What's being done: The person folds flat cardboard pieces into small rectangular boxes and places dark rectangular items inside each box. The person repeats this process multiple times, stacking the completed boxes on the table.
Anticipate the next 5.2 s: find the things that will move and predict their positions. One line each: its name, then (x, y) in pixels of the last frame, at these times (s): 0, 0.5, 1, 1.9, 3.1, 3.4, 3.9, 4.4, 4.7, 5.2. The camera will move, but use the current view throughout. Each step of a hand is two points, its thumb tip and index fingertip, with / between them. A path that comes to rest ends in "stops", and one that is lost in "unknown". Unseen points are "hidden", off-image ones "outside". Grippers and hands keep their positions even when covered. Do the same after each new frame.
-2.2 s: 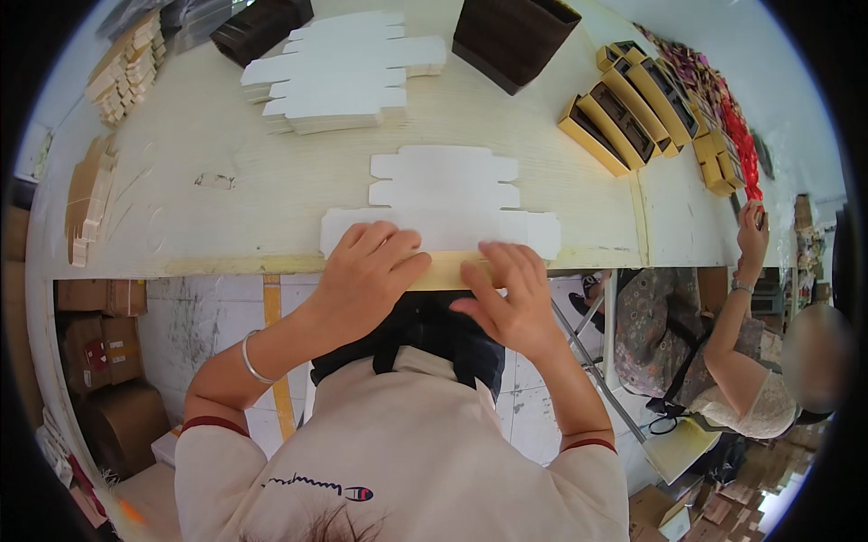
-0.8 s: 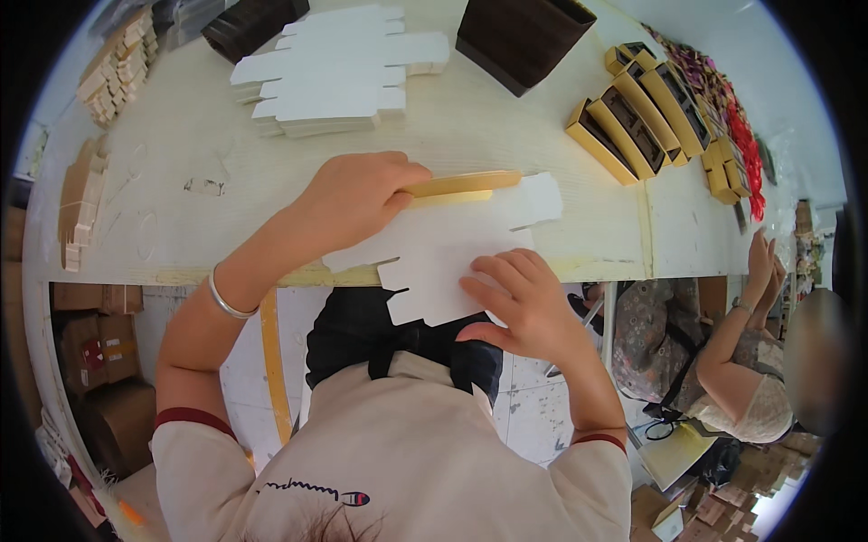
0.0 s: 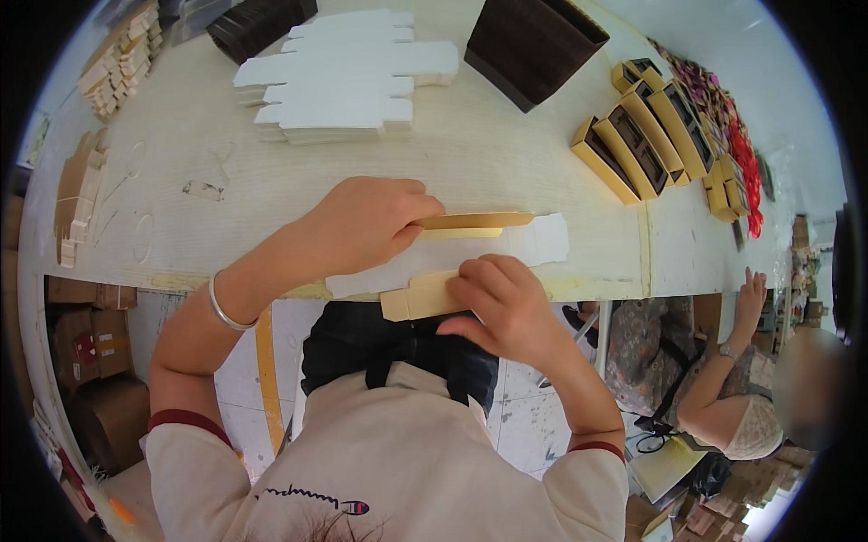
gold and white cardboard box: (445, 255) (443, 262) (452, 245) (450, 236) (456, 227) (457, 226) (464, 239) (473, 224) (447, 240) (449, 233)
left hand: (413, 227)/(429, 219) (412, 268)/(428, 248) (440, 291)/(421, 265) (432, 313)/(437, 285) (437, 291)/(455, 253) (433, 302)/(439, 285) (432, 302)/(430, 292) (414, 280)/(438, 259) (410, 298)/(426, 283) (432, 302)/(437, 289)
right hand: (459, 312)/(451, 282) (447, 290)/(458, 290) (500, 253)/(495, 225) (453, 301)/(466, 295) (456, 292)/(463, 266) (456, 305)/(462, 271) (453, 314)/(452, 297) (505, 286)/(510, 275) (488, 311)/(478, 283) (463, 301)/(468, 290)

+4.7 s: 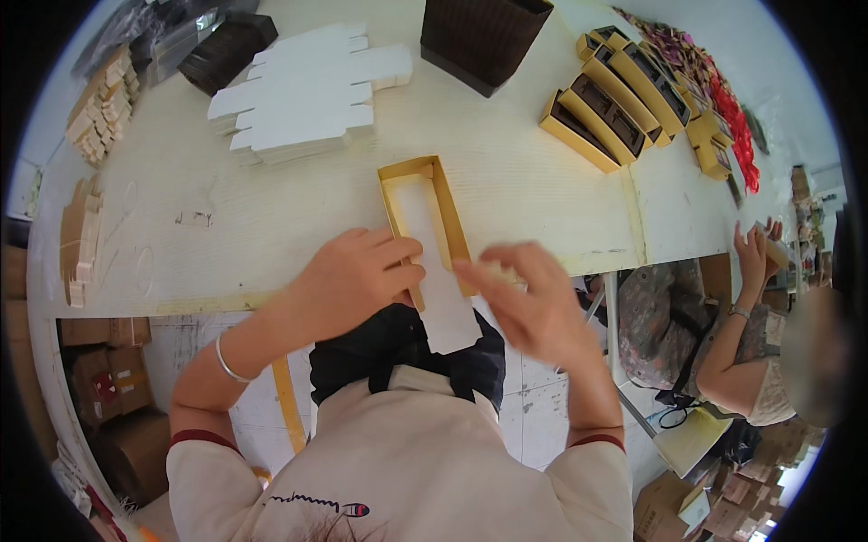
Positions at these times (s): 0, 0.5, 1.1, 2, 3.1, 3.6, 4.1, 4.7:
dark brown plastic tray insert: hidden hidden hidden hidden hidden outside outside (470, 218)
left hand: (399, 295)/(411, 278) (420, 296)/(422, 282) (430, 293)/(431, 270) (409, 296)/(404, 282) (384, 282)/(376, 244) (391, 348)/(384, 258) outside (409, 273)/(394, 184)
right hand: (475, 299)/(460, 272) (452, 292)/(454, 280) (457, 305)/(444, 285) (461, 279)/(452, 257) (484, 266)/(474, 206) (543, 41)/(551, 6) outside (484, 184)/(501, 191)

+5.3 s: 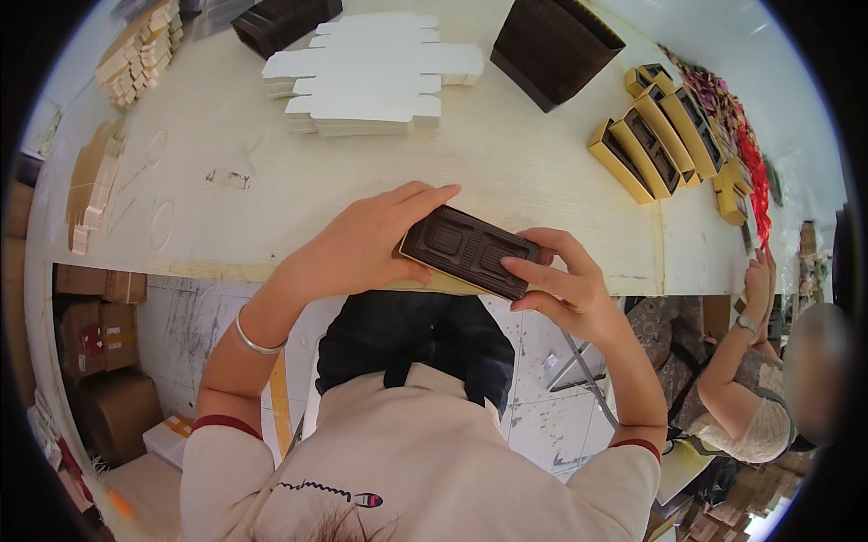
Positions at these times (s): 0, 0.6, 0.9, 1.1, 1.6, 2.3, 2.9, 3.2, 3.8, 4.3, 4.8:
gold and white cardboard box: (468, 260) (457, 254) (453, 256) (449, 255) (442, 257) (695, 113) stops
dark brown plastic tray insert: (472, 252) (459, 251) (455, 252) (451, 253) (445, 252) (706, 107) stops
gold and white cardboard box: (370, 65) (370, 65) (370, 65) (370, 65) (370, 65) (370, 65) (369, 66) (369, 65) (424, 93) (464, 243) (465, 234)
left hand: (420, 278)/(456, 194) (447, 301)/(488, 222) (443, 301)/(478, 226) (443, 305)/(474, 225) (437, 289)/(469, 221) (382, 187)/(383, 129) (348, 120)/(344, 102) (331, 113)/(334, 100) (357, 171)/(362, 163) (453, 292)/(456, 270) (453, 266)/(451, 251)
right hand: (513, 314)/(507, 264) (497, 289)/(487, 261) (512, 286)/(490, 263) (509, 297)/(486, 266) (455, 304)/(464, 261) (717, 154)/(721, 130) (594, 168)/(600, 133) (544, 183)/(544, 156) (562, 264)/(583, 229) (494, 313)/(487, 285) (488, 274)/(490, 259)

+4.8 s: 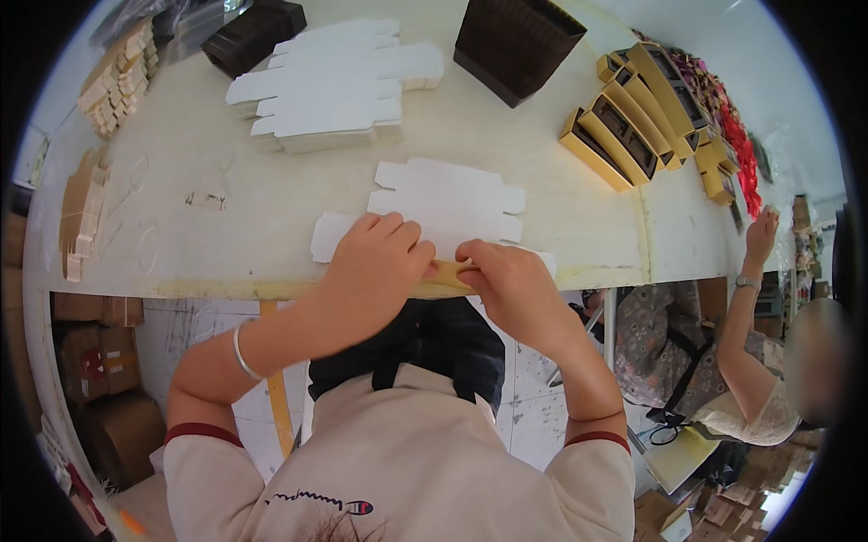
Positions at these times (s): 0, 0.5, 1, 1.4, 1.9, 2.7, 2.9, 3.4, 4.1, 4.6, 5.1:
gold and white cardboard box: (437, 237) (424, 266) (428, 255) (426, 249) (450, 247) (437, 246) (436, 245) (441, 235) (438, 248) (422, 251) (418, 239)
left hand: (428, 270)/(424, 255) (397, 244)/(424, 212) (413, 226)/(442, 209) (410, 276)/(416, 244) (397, 324)/(412, 280) (424, 305)/(425, 301) (424, 307)/(422, 300) (425, 296)/(433, 260) (375, 297)/(389, 277) (383, 301)/(396, 268) (423, 307)/(427, 283)
right hand: (465, 276)/(465, 260) (486, 339)/(480, 299) (449, 306)/(442, 285) (448, 269)/(448, 262) (452, 324)/(452, 284) (447, 321)/(449, 298) (463, 346)/(437, 309) (448, 299)/(448, 288) (489, 271)/(491, 256) (487, 307)/(466, 274) (440, 300)/(449, 292)

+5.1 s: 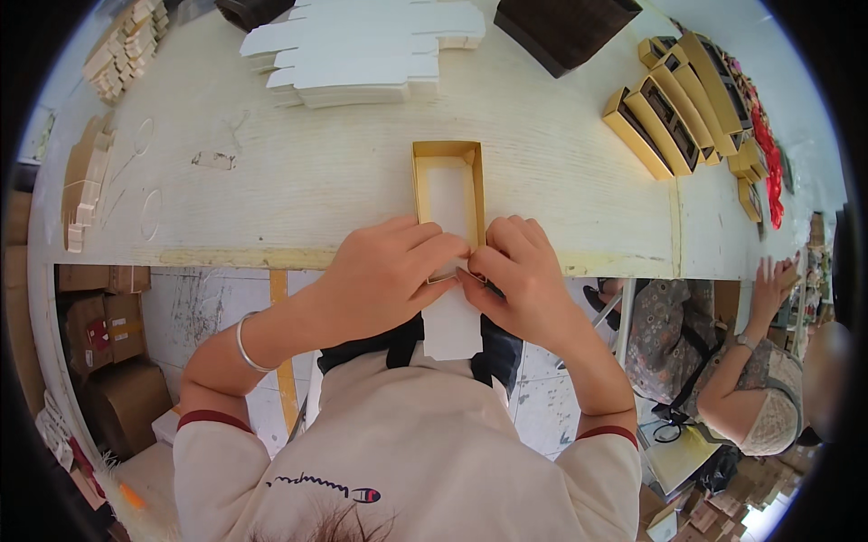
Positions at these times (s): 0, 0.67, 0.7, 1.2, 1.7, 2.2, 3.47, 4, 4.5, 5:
gold and white cardboard box: (449, 210) (454, 211) (454, 212) (457, 203) (439, 213) (464, 216) (486, 234) (473, 239) stops
dark brown plastic tray insert: hidden hidden hidden hidden hidden outside (494, 229) (478, 230) stops
left hand: (449, 284)/(455, 259) (449, 294)/(450, 269) (451, 300)/(453, 267) (449, 283)/(447, 255) (420, 308)/(443, 261) (429, 256)/(452, 166) (434, 269)/(461, 170) (417, 267)/(460, 192) (451, 279)/(466, 182) (449, 266)/(469, 182)
right hand: (467, 277)/(479, 269) (486, 297)/(472, 275) (480, 294)/(470, 274) (468, 282)/(467, 257) (485, 291)/(478, 286) (630, 37)/(639, 5) (548, 278)/(548, 209) (520, 292)/(514, 230) (529, 260)/(513, 232) (514, 287)/(496, 242)

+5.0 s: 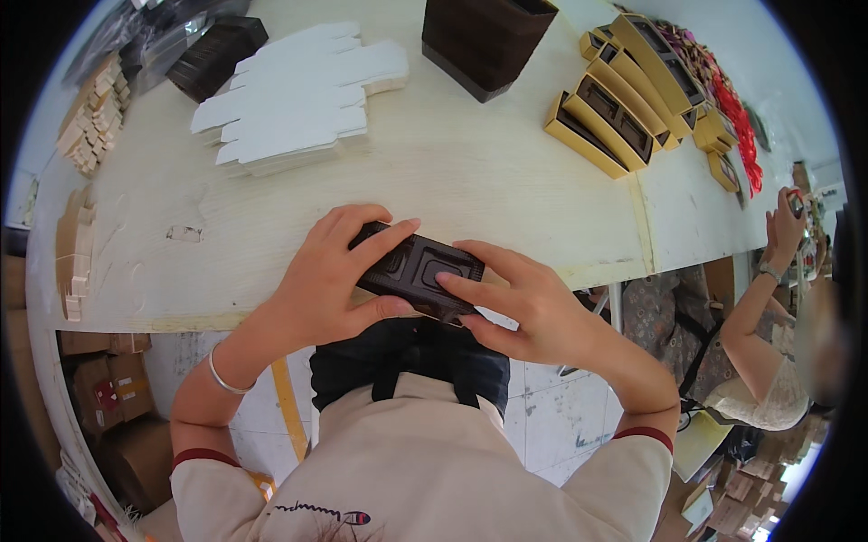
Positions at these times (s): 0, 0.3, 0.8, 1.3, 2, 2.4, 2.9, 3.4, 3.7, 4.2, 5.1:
gold and white cardboard box: (656, 65) (656, 65) (656, 65) (656, 65) (656, 65) (656, 65) (536, 142) (576, 167) stops
gold and white cardboard box: (418, 278) (414, 270) (409, 269) (591, 192) (637, 175) stops
dark brown plastic tray insert: (418, 272) (415, 266) (409, 263) (595, 183) (642, 171) stops
gold and white cardboard box: (297, 92) (297, 92) (297, 92) (297, 92) (296, 90) (350, 199) (282, 90) (361, 136) (404, 260) (402, 251) (413, 260)
left hand: (405, 307)/(410, 225) (394, 303)/(419, 245) (382, 294)/(388, 228) (398, 307)/(391, 231) (260, 162)/(265, 141) (326, 294)/(329, 285) (248, 147)/(239, 154) (272, 253)/(285, 251) (395, 316)/(408, 302) (399, 308)/(395, 289) (378, 228)/(409, 200)
right hand: (470, 318)/(443, 280) (457, 333)/(447, 275) (448, 309)/(435, 266) (600, 230)/(605, 199) (637, 198)/(644, 171) (524, 239)/(533, 197) (544, 177)/(550, 135) (553, 279)/(588, 243) (471, 310)/(472, 279) (448, 292)/(455, 290) (467, 320)/(470, 302)

